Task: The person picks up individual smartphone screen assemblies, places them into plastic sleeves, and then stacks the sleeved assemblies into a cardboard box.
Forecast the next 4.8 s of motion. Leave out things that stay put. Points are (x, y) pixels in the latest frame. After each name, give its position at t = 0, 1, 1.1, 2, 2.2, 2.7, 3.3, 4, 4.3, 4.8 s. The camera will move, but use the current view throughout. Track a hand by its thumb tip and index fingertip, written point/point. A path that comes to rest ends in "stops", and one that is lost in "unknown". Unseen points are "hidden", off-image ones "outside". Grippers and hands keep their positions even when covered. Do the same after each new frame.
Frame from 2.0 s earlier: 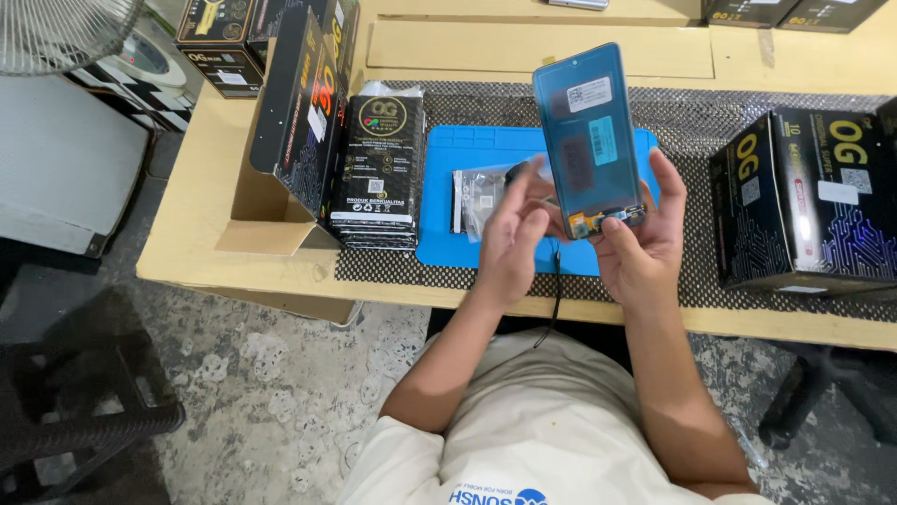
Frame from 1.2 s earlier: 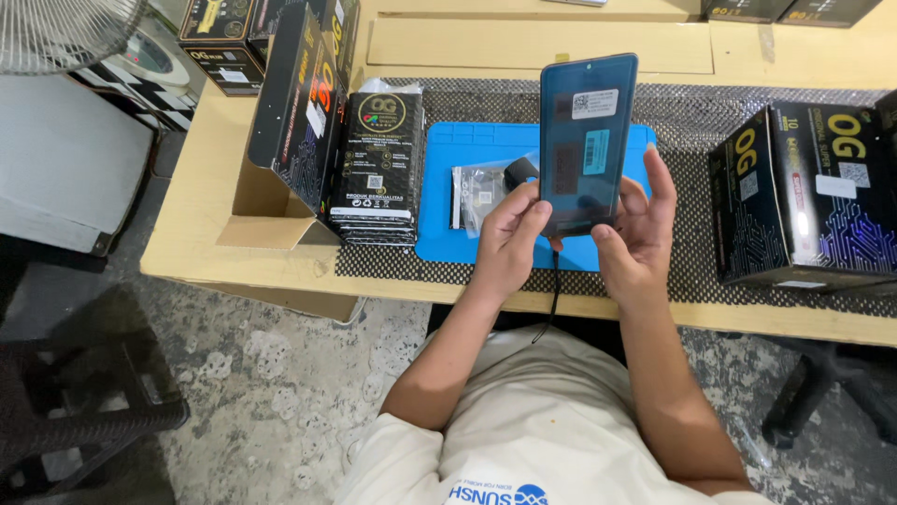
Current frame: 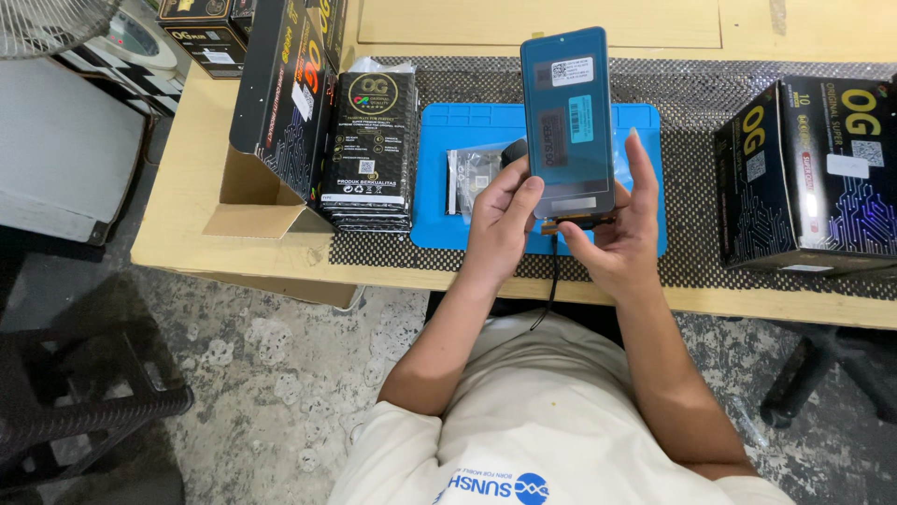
phone screen assembly with blue film: (568, 125) (565, 122) (565, 120) (529, 116) (529, 115) (545, 116) (553, 120) (545, 121) stops
left hand: (537, 178)/(549, 146) (534, 177)/(545, 146) (533, 175)/(544, 146) (504, 168)/(509, 136) (502, 169)/(506, 137) (515, 176)/(529, 155) (533, 168)/(548, 141) (520, 179)/(525, 148) (512, 179)/(517, 151) (514, 174)/(522, 140)
right hand: (562, 227)/(638, 142) (580, 226)/(633, 147) (581, 226)/(630, 148) (591, 221)/(599, 191) (587, 220)/(592, 208) (603, 201)/(601, 201) (601, 195)/(605, 193) (586, 210)/(603, 192) (568, 219)/(581, 199) (564, 225)/(571, 219)

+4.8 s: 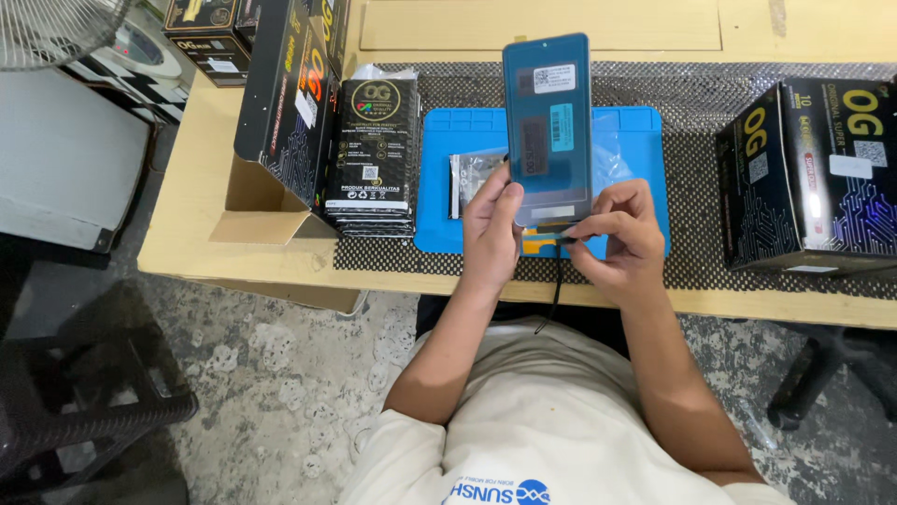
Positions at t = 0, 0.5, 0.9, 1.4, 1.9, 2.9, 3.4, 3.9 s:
phone screen assembly with blue film: (548, 132) (576, 132) (566, 134) (601, 151) (601, 134) (612, 190) (622, 235) (629, 200)
left hand: (517, 179)/(525, 146) (541, 189)/(556, 156) (569, 210)/(544, 155) (588, 200)/(597, 172) (586, 210)/(603, 151) (583, 231)/(602, 148) (588, 240)/(620, 180) (586, 228)/(606, 165)
right hand: (567, 229)/(574, 224) (587, 215)/(602, 205) (591, 221)/(621, 194) (577, 241)/(613, 146) (592, 245)/(603, 187) (611, 254)/(671, 166) (640, 292)/(654, 194) (674, 215)/(690, 148)

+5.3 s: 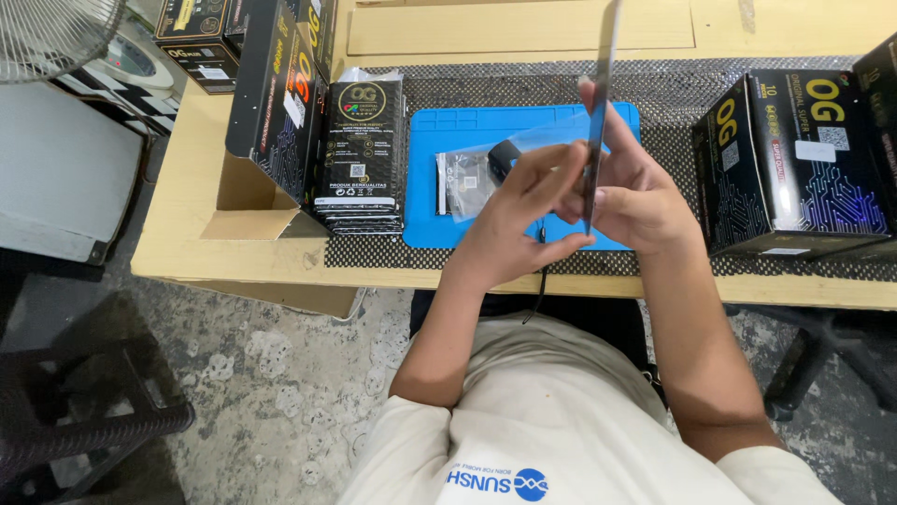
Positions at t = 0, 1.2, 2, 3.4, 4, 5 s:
phone screen assembly with blue film: (600, 115) (594, 149) (540, 195) (518, 94) (491, 96) (514, 102)
left hand: (592, 236)/(579, 154) (607, 268)/(616, 228) (546, 214)/(518, 162) (538, 181)/(515, 126) (525, 170)/(504, 118) (536, 178)/(508, 123)
right hand: (594, 198)/(583, 85) (585, 227)/(571, 115) (548, 247)/(535, 150) (546, 175)/(555, 142) (545, 170)/(522, 161) (554, 166)/(542, 148)

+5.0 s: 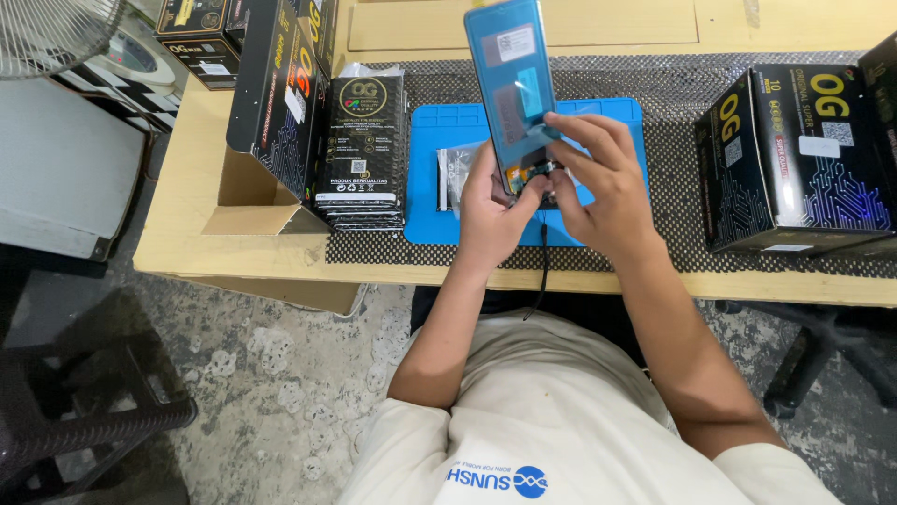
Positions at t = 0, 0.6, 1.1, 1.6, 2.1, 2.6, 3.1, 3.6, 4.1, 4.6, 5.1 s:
phone screen assembly with blue film: (516, 98) (563, 145) (535, 153) (466, 150) (467, 156) (471, 156) (473, 154) (471, 153) (474, 152) (482, 158) (468, 152)
black handheld scanner with strap: (509, 155) (509, 155) (520, 163) (527, 169) (542, 172) (621, 199) (558, 231) (549, 229) (554, 193) (529, 143) (592, 143)
clear plastic sleeve: (457, 175) (457, 175) (457, 175) (457, 175) (547, 150) (545, 194) (495, 252) stops
left hand: (537, 176)/(510, 120) (579, 223)/(540, 130) (566, 235)/(537, 132) (513, 217)/(452, 117) (511, 228)/(468, 160) (516, 227)/(451, 159) (511, 221)/(426, 126) (512, 216)/(427, 124) (516, 218)/(429, 125) (518, 232)/(501, 156) (513, 214)/(437, 125)
right hand: (556, 164)/(544, 145) (599, 100)/(585, 90) (587, 171)/(565, 147) (534, 196)/(533, 150) (541, 183)/(543, 153) (654, 146)/(644, 164) (537, 231)/(518, 209) (529, 226)/(509, 207) (523, 198)/(510, 167) (496, 160)/(477, 153) (617, 153)/(592, 105)

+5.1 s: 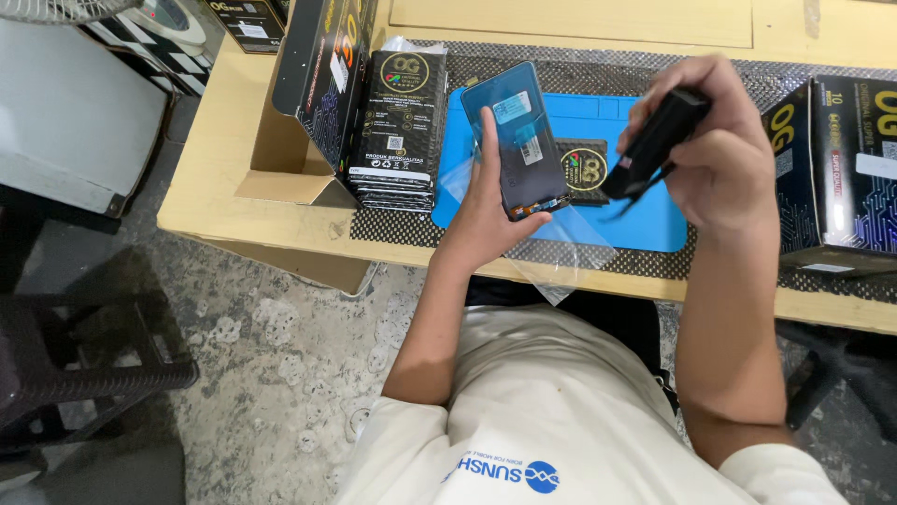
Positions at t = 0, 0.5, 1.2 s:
black handheld scanner with strap: (655, 143) (585, 117) (592, 136)
right hand: (683, 156)/(660, 103) (539, 122)/(548, 120) (604, 117)/(582, 55)

